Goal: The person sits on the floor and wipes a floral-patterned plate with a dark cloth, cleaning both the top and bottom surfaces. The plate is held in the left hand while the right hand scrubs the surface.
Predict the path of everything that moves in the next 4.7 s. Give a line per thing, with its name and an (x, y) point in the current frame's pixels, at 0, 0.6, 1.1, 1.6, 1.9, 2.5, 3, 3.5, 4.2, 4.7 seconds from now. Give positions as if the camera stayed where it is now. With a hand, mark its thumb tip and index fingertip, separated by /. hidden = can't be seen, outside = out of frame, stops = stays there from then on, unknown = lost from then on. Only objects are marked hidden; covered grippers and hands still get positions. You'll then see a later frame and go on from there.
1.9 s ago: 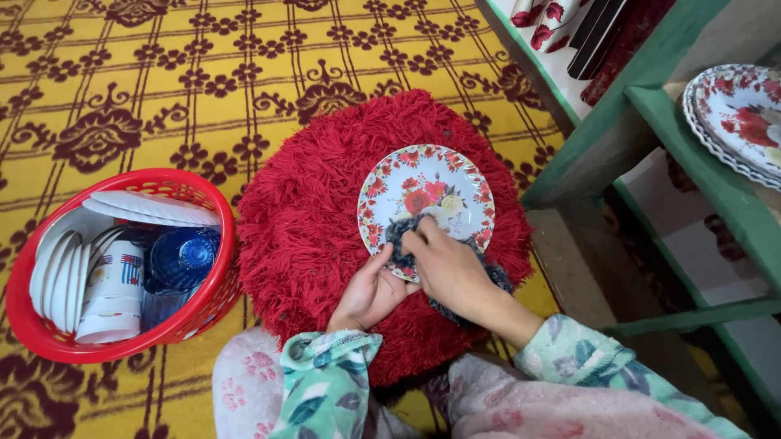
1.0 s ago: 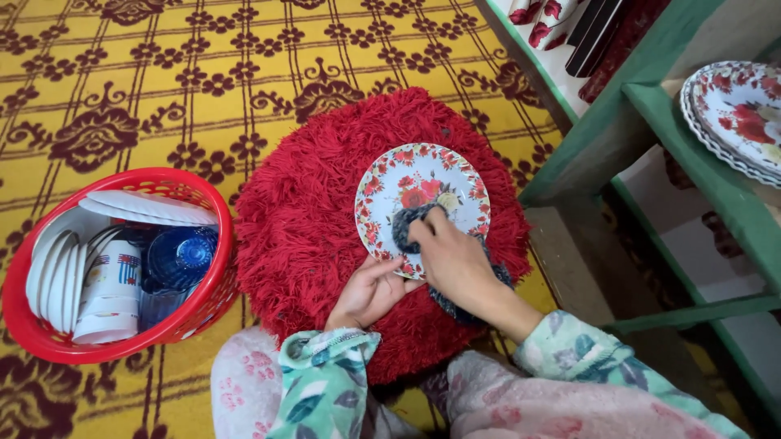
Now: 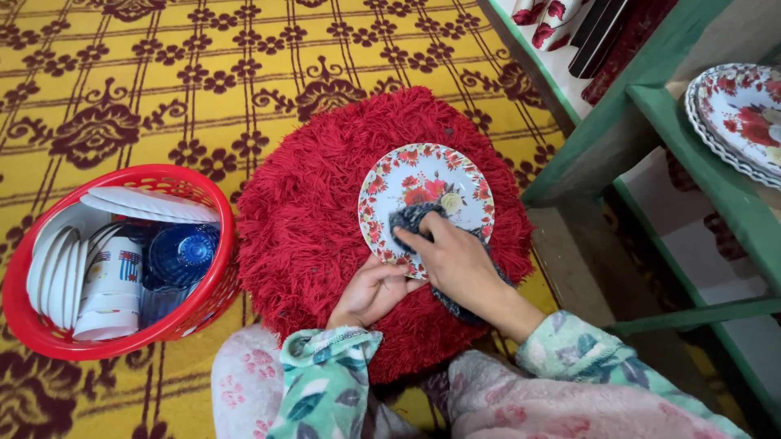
white floral-patterned plate: (426, 209) (426, 208) (427, 211) (425, 206) (426, 208) (424, 206) (430, 210) (429, 135) (404, 225) (405, 227)
dark speckled cloth: (427, 234) (424, 239) (449, 218) (417, 224) (419, 215) (426, 230) (481, 189) (488, 173) (447, 197) (440, 191)
left hand: (408, 267)/(410, 224) (411, 270)/(412, 227) (414, 271)/(413, 223) (409, 272)/(408, 228) (408, 271)/(410, 233) (404, 274)/(403, 227) (413, 278)/(410, 225) (389, 245)/(406, 210) (405, 265)/(417, 229) (409, 273)/(408, 227)
right hand: (425, 248)/(403, 236) (420, 256)/(395, 244) (444, 226)/(423, 207) (402, 259)/(378, 243) (403, 254)/(382, 232) (396, 282)/(383, 245) (477, 195)/(471, 155) (504, 168)/(478, 143) (408, 231)/(399, 198) (393, 236)/(395, 188)

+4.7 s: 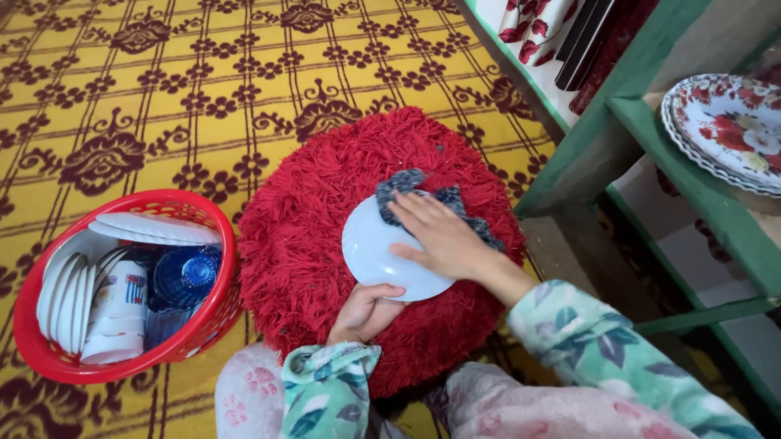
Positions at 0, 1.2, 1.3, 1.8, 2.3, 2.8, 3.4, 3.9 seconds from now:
dark speckled cloth: (433, 210) (425, 243) (424, 239) (439, 218) (432, 222) (419, 246) (421, 244) (435, 214)
left hand: (406, 290)/(404, 245) (400, 293)/(403, 267) (402, 295)/(404, 269) (408, 290)/(411, 250) (408, 289)/(415, 250) (409, 296)/(411, 274) (402, 299)/(405, 267) (407, 290)/(406, 247)
right hand: (389, 255)/(390, 208) (378, 317)/(371, 254) (378, 310)/(370, 251) (396, 282)/(397, 224) (388, 282)/(388, 228) (373, 324)/(362, 261) (382, 297)/(370, 263) (405, 251)/(401, 219)

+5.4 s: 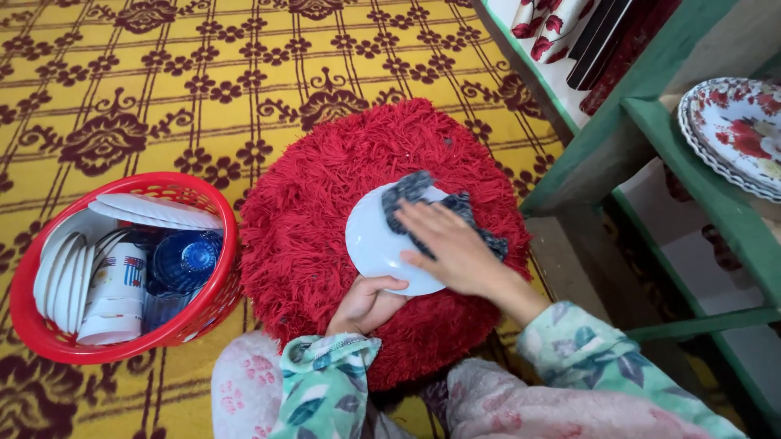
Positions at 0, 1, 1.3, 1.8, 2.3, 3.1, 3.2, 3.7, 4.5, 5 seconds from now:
dark speckled cloth: (442, 213) (438, 218) (422, 242) (439, 210) (435, 224) (432, 226) (439, 215) (430, 237) (431, 232) (442, 207)
left hand: (411, 283)/(415, 241) (410, 283)/(414, 240) (414, 284)/(414, 259) (408, 282)/(412, 238) (407, 283)/(411, 249) (409, 288)/(410, 271) (409, 282)/(412, 241) (408, 291)/(414, 263) (406, 287)/(413, 259) (411, 281)/(414, 238)
right hand: (398, 260)/(395, 216) (397, 278)/(397, 222) (375, 318)/(365, 258) (404, 263)/(405, 212) (384, 286)/(383, 229) (385, 290)/(379, 234) (392, 273)/(393, 220) (382, 316)/(374, 249) (382, 311)/(378, 244) (408, 258)/(411, 207)

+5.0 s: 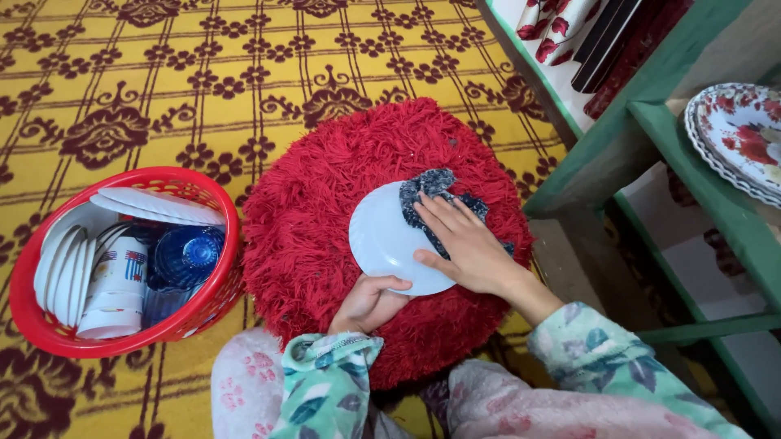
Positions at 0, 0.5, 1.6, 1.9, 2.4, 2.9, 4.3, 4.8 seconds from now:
dark speckled cloth: (447, 207) (431, 235) (445, 207) (440, 225) (445, 209) (441, 223) (435, 201) (464, 221)
left hand: (414, 281)/(418, 238) (408, 283)/(411, 256) (412, 285)/(415, 238) (409, 287)/(413, 256) (412, 285)/(416, 239) (405, 286)/(409, 249) (411, 283)/(414, 238) (414, 283)/(418, 241)
right hand: (413, 258)/(416, 207) (383, 303)/(376, 244) (412, 256)/(413, 206) (391, 296)/(388, 233) (405, 261)/(406, 209) (391, 288)/(392, 227) (383, 252)/(384, 203) (430, 291)/(433, 229)

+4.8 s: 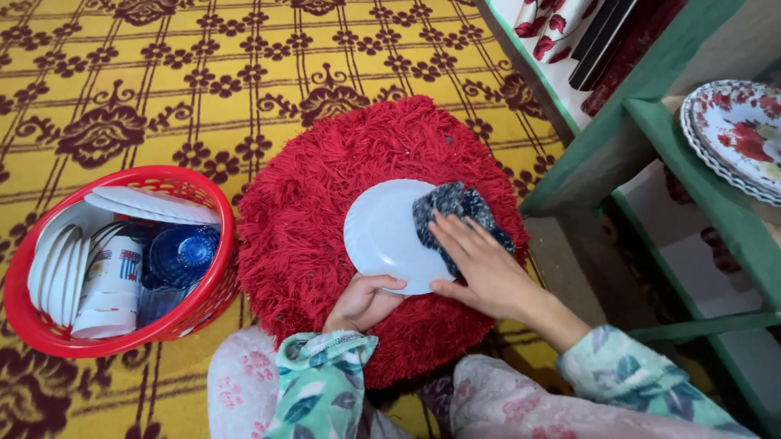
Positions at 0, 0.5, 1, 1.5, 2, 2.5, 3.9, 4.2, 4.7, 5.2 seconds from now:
dark speckled cloth: (461, 221) (459, 230) (440, 242) (417, 219) (441, 196) (461, 214) (469, 211) (457, 226) (420, 214) (460, 203)
left hand: (411, 283)/(415, 241) (410, 280)/(414, 239) (405, 279)/(412, 239) (400, 269)/(410, 237) (412, 284)/(416, 239) (412, 283)/(417, 239) (412, 286)/(419, 240) (411, 284)/(418, 242) (411, 278)/(414, 241) (414, 284)/(420, 241)
right hand: (427, 291)/(429, 229) (429, 304)/(426, 244) (406, 318)/(393, 258) (368, 280)/(362, 229) (401, 235)/(405, 190) (420, 272)/(422, 218) (432, 263)/(436, 209) (419, 308)/(417, 239) (371, 282)/(368, 223) (422, 255)/(424, 205)

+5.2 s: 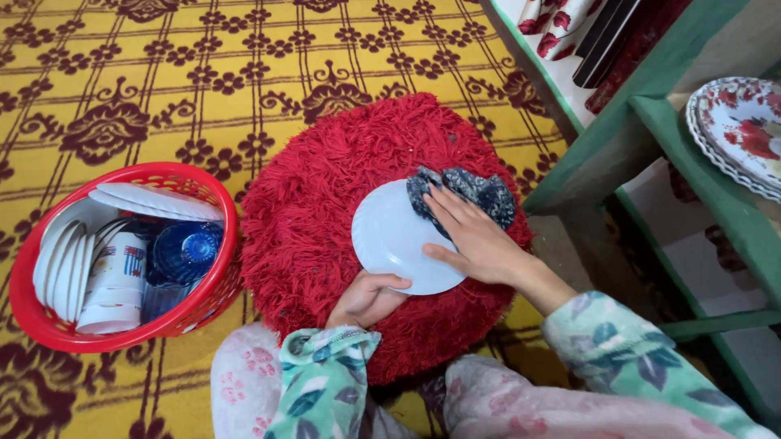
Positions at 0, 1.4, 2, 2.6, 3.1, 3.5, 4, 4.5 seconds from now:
dark speckled cloth: (461, 199) (458, 200) (438, 235) (431, 194) (457, 216) (423, 218) (461, 197) (440, 229)
left hand: (415, 280)/(421, 236) (414, 281)/(420, 236) (411, 281)/(415, 241) (412, 282)/(419, 238) (413, 280)/(421, 240) (407, 284)/(412, 271) (415, 281)/(421, 237) (409, 278)/(415, 240)
right hand: (423, 251)/(425, 201) (418, 255)/(420, 203) (394, 326)/(384, 253) (382, 250)/(384, 199) (421, 295)/(417, 232) (377, 294)/(370, 232) (423, 250)/(425, 201) (404, 279)/(393, 252)

